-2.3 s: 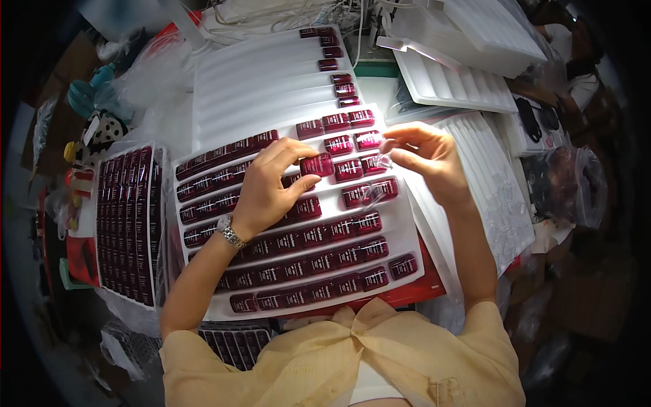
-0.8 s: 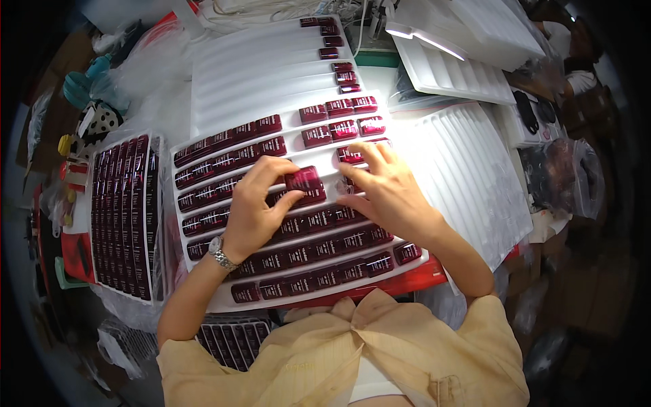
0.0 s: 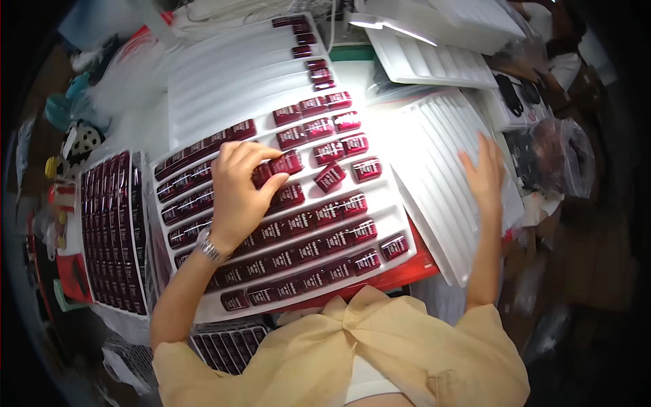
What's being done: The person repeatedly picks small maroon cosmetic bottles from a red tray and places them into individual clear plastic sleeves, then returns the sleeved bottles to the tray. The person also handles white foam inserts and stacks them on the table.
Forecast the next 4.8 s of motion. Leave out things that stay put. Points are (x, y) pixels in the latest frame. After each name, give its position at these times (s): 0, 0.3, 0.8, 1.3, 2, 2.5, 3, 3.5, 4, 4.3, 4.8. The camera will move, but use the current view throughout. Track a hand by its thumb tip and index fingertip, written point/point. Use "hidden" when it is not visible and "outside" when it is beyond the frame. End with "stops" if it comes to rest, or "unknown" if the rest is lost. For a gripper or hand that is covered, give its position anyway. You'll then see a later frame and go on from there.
maroon cosmetic bottle: (286, 163) (300, 161) stops
maroon cosmetic bottle: (290, 195) (290, 195) (302, 188) (297, 209) (306, 217) (317, 213) (301, 203) (326, 179) (323, 179) (326, 176) (309, 189)
maroon cosmetic bottle: hidden hidden hidden hidden hidden hidden hidden (289, 192) (291, 194) (289, 187) (261, 204)
clear plastic sleeve: hidden hidden hidden hidden hidden (340, 172) (315, 219) (299, 230) (299, 230) (299, 230) (293, 234)
left hand: (288, 181)/(283, 161) (298, 182)/(290, 161) (306, 204)/(299, 175) (301, 223)/(291, 195) (307, 234)/(302, 204) (320, 233)/(313, 200) (312, 222)/(294, 194) (291, 202)/(288, 183) (296, 202)/(292, 180) (295, 198)/(290, 176) (268, 210)/(264, 190)
right hand: (454, 170)/(470, 148) (475, 180)/(484, 166) (454, 134)/(443, 134) (312, 200)/(308, 178) (304, 197)/(310, 191) (334, 169)/(317, 153) (322, 215)/(310, 176) (338, 190)/(331, 166) (334, 199)/(328, 178) (341, 185)/(329, 164) (290, 249)/(299, 230)

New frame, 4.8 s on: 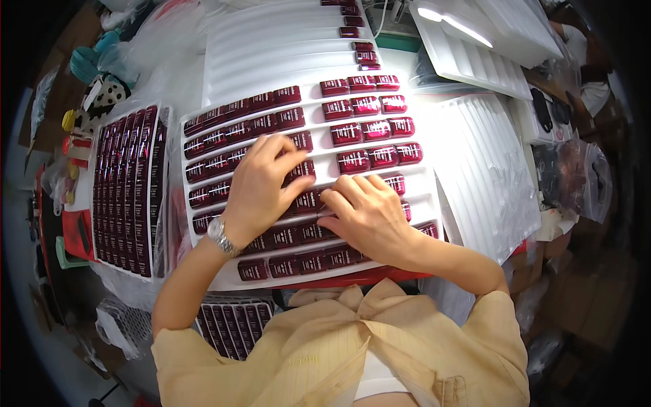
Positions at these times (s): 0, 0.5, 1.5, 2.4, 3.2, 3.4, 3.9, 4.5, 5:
maroon cosmetic bottle: (300, 171) (360, 197) (323, 168) stops
maroon cosmetic bottle: (300, 141) (300, 141) (326, 163) (323, 139) stops
maroon cosmetic bottle: (291, 118) (291, 118) (291, 118) (294, 119) (313, 114) stops
maroon cosmetic bottle: (288, 96) (288, 96) (288, 96) (288, 96) (288, 96) (288, 96) (349, 101) (310, 91) (310, 91)
maroon cosmetic bottle: (261, 101) (261, 101) (261, 101) hidden hidden hidden hidden (264, 100) (307, 108)
clear plastic sleeve: (328, 207) (374, 194) hidden hidden hidden hidden hidden hidden hidden
left hand: (305, 178)/(305, 157) (348, 218)/(350, 186) (323, 176)/(321, 147) (309, 139)/(304, 117) (309, 125)/(305, 108) (289, 103)/(286, 85) (355, 116)/(346, 94) (275, 111)/(272, 94) (295, 125)/(296, 102)
right hand: (322, 222)/(336, 203) (339, 217)/(370, 181) (383, 167)/(377, 143) (371, 102)/(363, 79) (485, 136)/(484, 122) (476, 120)/(476, 113) (358, 134)/(367, 102) (515, 155)/(519, 148) (325, 78)/(346, 65)

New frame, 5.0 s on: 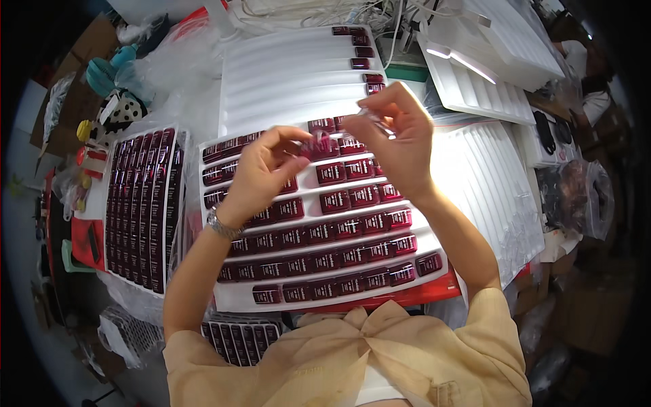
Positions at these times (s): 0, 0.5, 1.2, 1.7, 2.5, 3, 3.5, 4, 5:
maroon cosmetic bottle: (318, 147) (278, 134) (286, 133) (293, 132) stops
maroon cosmetic bottle: (279, 159) (279, 159) (334, 153) (300, 154) stops
maroon cosmetic bottle: (282, 185) (282, 185) hidden hidden (319, 180) (278, 176) (301, 180) stops
maroon cosmetic bottle: (289, 209) (289, 209) (289, 209) (289, 209) (289, 209) (289, 209) (288, 209) (308, 228) (306, 214)
maroon cosmetic bottle: (261, 216) (261, 216) hidden hidden hidden hidden hidden hidden (308, 224)
clear plastic sleeve: hidden hidden hidden hidden (380, 173) (325, 199) (338, 191) (322, 225) hidden
left hand: (307, 162)/(308, 139) (273, 139)/(274, 125) (340, 165)/(327, 141) (305, 163)/(298, 146) (316, 197)/(314, 168) (283, 186)/(275, 168) (290, 216)/(283, 196) (314, 240)/(312, 213) (308, 240)/(297, 212)
right hand: (335, 122)/(355, 108) (376, 106)/(363, 93) (338, 157)/(338, 120) (515, 194)/(523, 187) (379, 145)/(379, 148) (323, 177)/(339, 162) (344, 178)/(349, 200) (318, 226)/(345, 226) (313, 258)/(318, 197)

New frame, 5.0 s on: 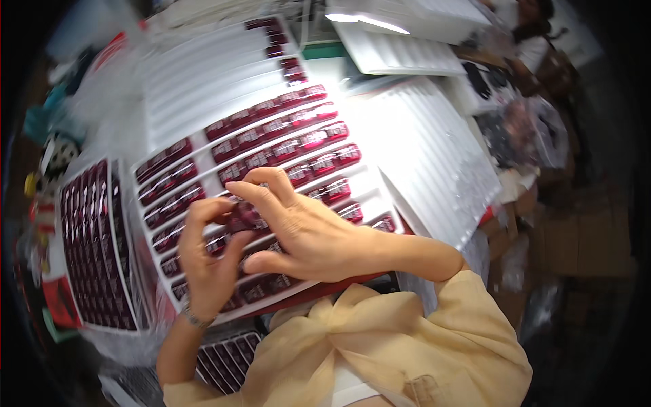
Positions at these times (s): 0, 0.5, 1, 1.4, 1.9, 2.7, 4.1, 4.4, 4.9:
maroon cosmetic bottle: (244, 217) (213, 214) stops
maroon cosmetic bottle: (193, 195) (197, 192) (201, 189) stops
maroon cosmetic bottle: (185, 171) (185, 171) (185, 171) (185, 171) (185, 171) (180, 169) (197, 164) stops
maroon cosmetic bottle: (180, 149) (180, 149) (180, 149) (180, 149) (180, 149) (180, 149) (178, 151) (180, 149) (209, 171)
left hand: (248, 234)/(230, 207) (213, 226)/(205, 201) (200, 206)/(191, 184) (201, 209)/(194, 187) (182, 204)/(176, 176) (182, 178)/(176, 160) (190, 158)/(183, 145) (184, 156)/(180, 139) (208, 185)/(205, 157)
right hand: (255, 250)/(244, 185) (441, 134)/(442, 126) (326, 112)/(299, 135) (367, 100)/(366, 90) (467, 144)/(475, 143) (460, 151)/(465, 142) (273, 113)/(262, 109) (240, 134)/(238, 126) (201, 141)/(215, 136)

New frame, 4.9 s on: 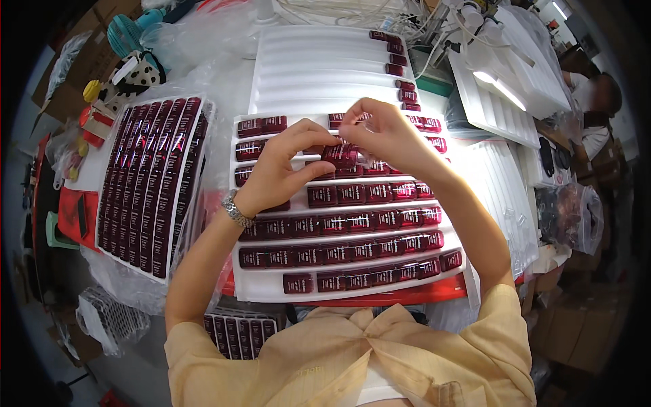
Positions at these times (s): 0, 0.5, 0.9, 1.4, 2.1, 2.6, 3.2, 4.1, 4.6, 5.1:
maroon cosmetic bottle: (340, 156) (315, 122) stops
maroon cosmetic bottle: (274, 124) (289, 120) (304, 117) (288, 125) stops
maroon cosmetic bottle: hidden hidden hidden hidden (338, 162) (289, 145) stops
maroon cosmetic bottle: (247, 151) (247, 151) (247, 151) (247, 151) (247, 151) (253, 152) (260, 153) (250, 155) (262, 149) (262, 149)
maroon cosmetic bottle: (249, 128) (249, 128) (249, 128) (249, 128) (249, 128) (249, 128) (249, 128) (249, 128) (251, 126) (312, 158)
left hand: (329, 167)/(338, 141) (302, 128)/(302, 115) (303, 130)/(296, 108) (285, 130)/(286, 117) (327, 170)/(321, 145) (286, 155)/(282, 138) (264, 163)/(259, 141) (252, 168)/(251, 146) (251, 135)/(249, 118) (305, 176)/(308, 149)
right hand: (341, 127)/(347, 126) (369, 120)/(363, 103) (314, 93)/(318, 81) (424, 97)/(402, 91) (363, 202)/(375, 138) (507, 209)/(513, 205) (507, 161)/(501, 165) (453, 152)/(455, 142) (476, 166)/(476, 159) (418, 197)/(437, 159)

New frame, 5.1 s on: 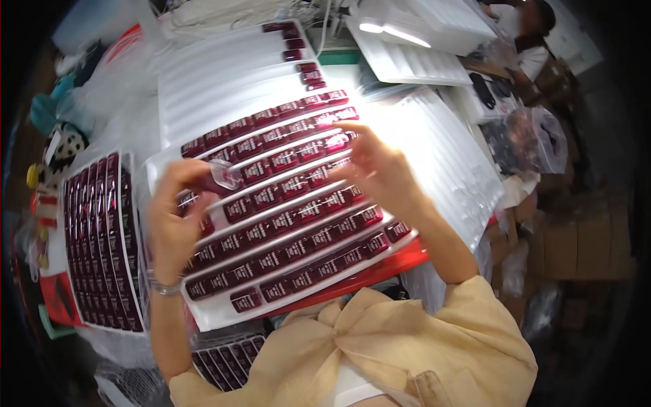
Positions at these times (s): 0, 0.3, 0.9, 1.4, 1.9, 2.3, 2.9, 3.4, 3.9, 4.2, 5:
maroon cosmetic bottle: (214, 178) (168, 158) stops
maroon cosmetic bottle: (191, 202) (191, 202) (190, 198) (208, 209) (204, 195) stops
maroon cosmetic bottle: (168, 214) (168, 214) hidden hidden (169, 215) (179, 211) stops
maroon cosmetic bottle: (201, 228) (201, 228) (201, 228) (201, 228) (201, 228) (201, 228) (201, 228) (199, 224) (220, 242) (204, 225) (206, 227)
maroon cosmetic bottle: (179, 239) (179, 239) (179, 239) (179, 239) (179, 239) hidden hidden hidden hidden hidden (260, 296)
clear plastic sleeve: hidden hidden hidden hidden hidden hidden hidden (425, 122) (312, 262) (312, 262) (256, 299)
left hand: (216, 197)/(209, 170) (168, 166)/(165, 151) (196, 208)/(189, 186) (213, 225)/(201, 201) (182, 221)/(173, 200) (184, 223)/(175, 202) (179, 216)/(173, 198) (212, 231)/(199, 211) (228, 249)/(218, 223) (221, 235)/(210, 212) (261, 306)/(259, 268)
right hand: (339, 178)/(350, 131) (455, 201)/(462, 185) (384, 146)/(387, 139) (190, 172)/(220, 167) (244, 177)/(230, 160) (325, 178)/(329, 132) (464, 183)/(467, 171) (434, 120)/(417, 109) (226, 226)/(221, 225) (292, 249)/(279, 221) (296, 303)/(261, 288)

